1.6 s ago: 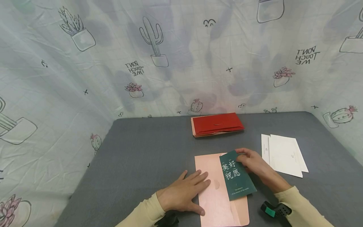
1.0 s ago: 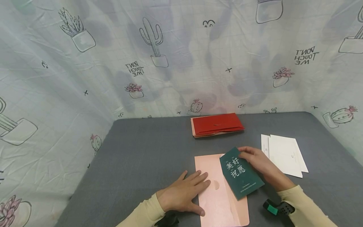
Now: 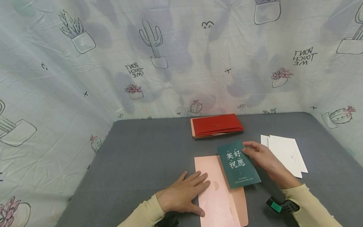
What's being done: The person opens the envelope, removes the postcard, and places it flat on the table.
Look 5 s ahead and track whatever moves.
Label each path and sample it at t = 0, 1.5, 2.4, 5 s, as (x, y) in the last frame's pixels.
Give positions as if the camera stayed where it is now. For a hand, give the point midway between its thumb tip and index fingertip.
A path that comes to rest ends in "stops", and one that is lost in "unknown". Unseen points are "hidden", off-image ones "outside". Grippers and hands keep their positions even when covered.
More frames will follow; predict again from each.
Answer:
dark green postcard: (238, 165) (249, 151) (259, 147) (268, 153)
right hand: (242, 148) (257, 138) (270, 135) (277, 145)

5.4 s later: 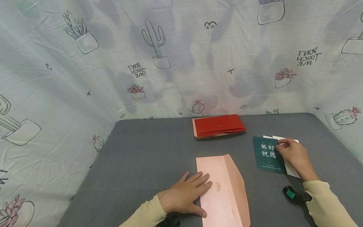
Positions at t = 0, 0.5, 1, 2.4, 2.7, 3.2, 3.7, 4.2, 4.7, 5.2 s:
dark green postcard: (269, 154) (263, 160) stops
pink envelope: (222, 191) (222, 191) (222, 191) (222, 191) (223, 189) (230, 178) (229, 156) (223, 135) (220, 123) (220, 118)
right hand: (280, 146) (263, 140) (240, 152) (229, 170) (230, 168) (239, 157) (243, 138) (241, 125) (240, 116) (239, 116)

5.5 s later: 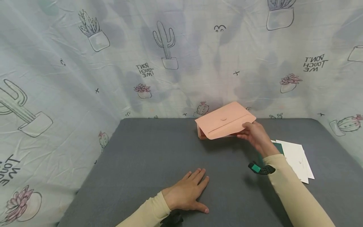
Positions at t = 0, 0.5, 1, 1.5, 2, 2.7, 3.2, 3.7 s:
right hand: (243, 120) (244, 124) (239, 125) (241, 126) (246, 131) (251, 131) (248, 138) unknown

